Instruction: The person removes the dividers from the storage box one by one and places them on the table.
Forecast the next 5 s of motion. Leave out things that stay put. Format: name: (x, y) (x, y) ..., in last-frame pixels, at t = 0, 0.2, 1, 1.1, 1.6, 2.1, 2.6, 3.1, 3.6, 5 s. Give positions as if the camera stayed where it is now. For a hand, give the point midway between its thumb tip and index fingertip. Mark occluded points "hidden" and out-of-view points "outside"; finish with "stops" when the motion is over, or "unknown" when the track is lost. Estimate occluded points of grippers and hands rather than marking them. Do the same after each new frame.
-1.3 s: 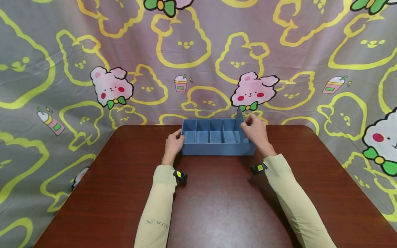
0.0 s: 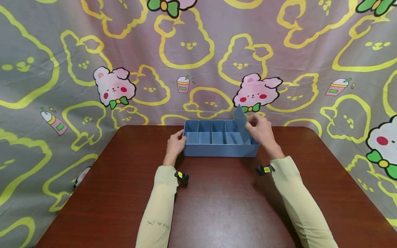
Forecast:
blue plastic divider: (242, 124) (241, 124) (237, 125) (235, 126) (230, 133) (226, 139) (220, 147) (216, 155) (217, 164) (212, 171)
right hand: (248, 123) (248, 123) (246, 122) (245, 123) (237, 129) (232, 135) (225, 142) (219, 151) (219, 157) (214, 166)

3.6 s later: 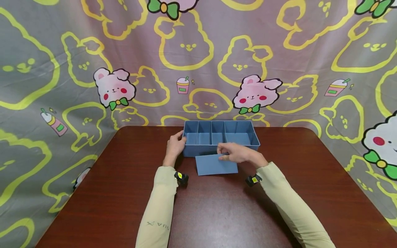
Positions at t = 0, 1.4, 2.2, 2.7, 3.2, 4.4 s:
blue plastic divider: (216, 165) (212, 172) stops
right hand: (219, 158) (214, 167) (213, 167) (214, 167) (214, 165) (215, 150)

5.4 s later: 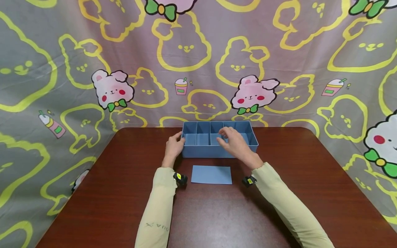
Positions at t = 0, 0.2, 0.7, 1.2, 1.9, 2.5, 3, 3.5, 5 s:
right hand: (218, 138) (220, 137) (222, 134) stops

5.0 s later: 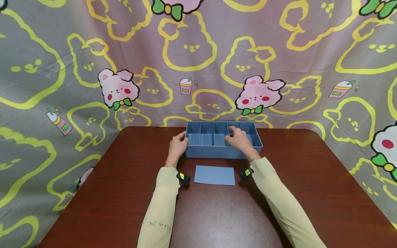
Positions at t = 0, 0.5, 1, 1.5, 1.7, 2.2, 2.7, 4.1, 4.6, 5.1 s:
blue plastic divider: (227, 133) (227, 133) (228, 131) (228, 130) (228, 130) (229, 128) (228, 127) (230, 125) (229, 126) (226, 127)
right hand: (227, 132) (228, 131) (228, 130) (228, 129) (229, 129) (230, 127) (230, 125) (231, 123) (232, 122) (229, 124)

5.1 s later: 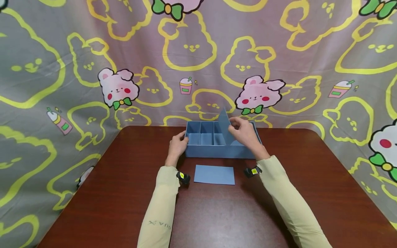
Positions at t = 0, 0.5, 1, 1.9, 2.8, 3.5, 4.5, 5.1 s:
blue plastic divider: (226, 127) (224, 132) (221, 140) (225, 150) (224, 163) (220, 170) (216, 186) (217, 190)
right hand: (229, 124) (228, 129) (225, 136) (228, 147) (228, 158) (225, 165) (221, 179) (220, 183)

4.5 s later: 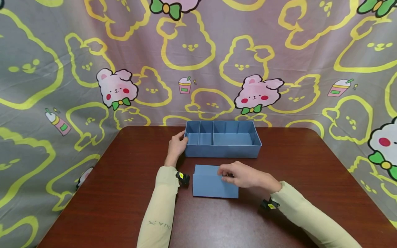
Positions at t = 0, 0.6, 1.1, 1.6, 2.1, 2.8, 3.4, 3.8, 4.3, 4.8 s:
blue plastic divider: (215, 186) (216, 190) (216, 192) (216, 196) stops
right hand: (220, 179) (220, 183) (219, 186) (219, 190) (219, 193) (219, 188) (214, 173) (211, 163) (212, 150) (214, 141)

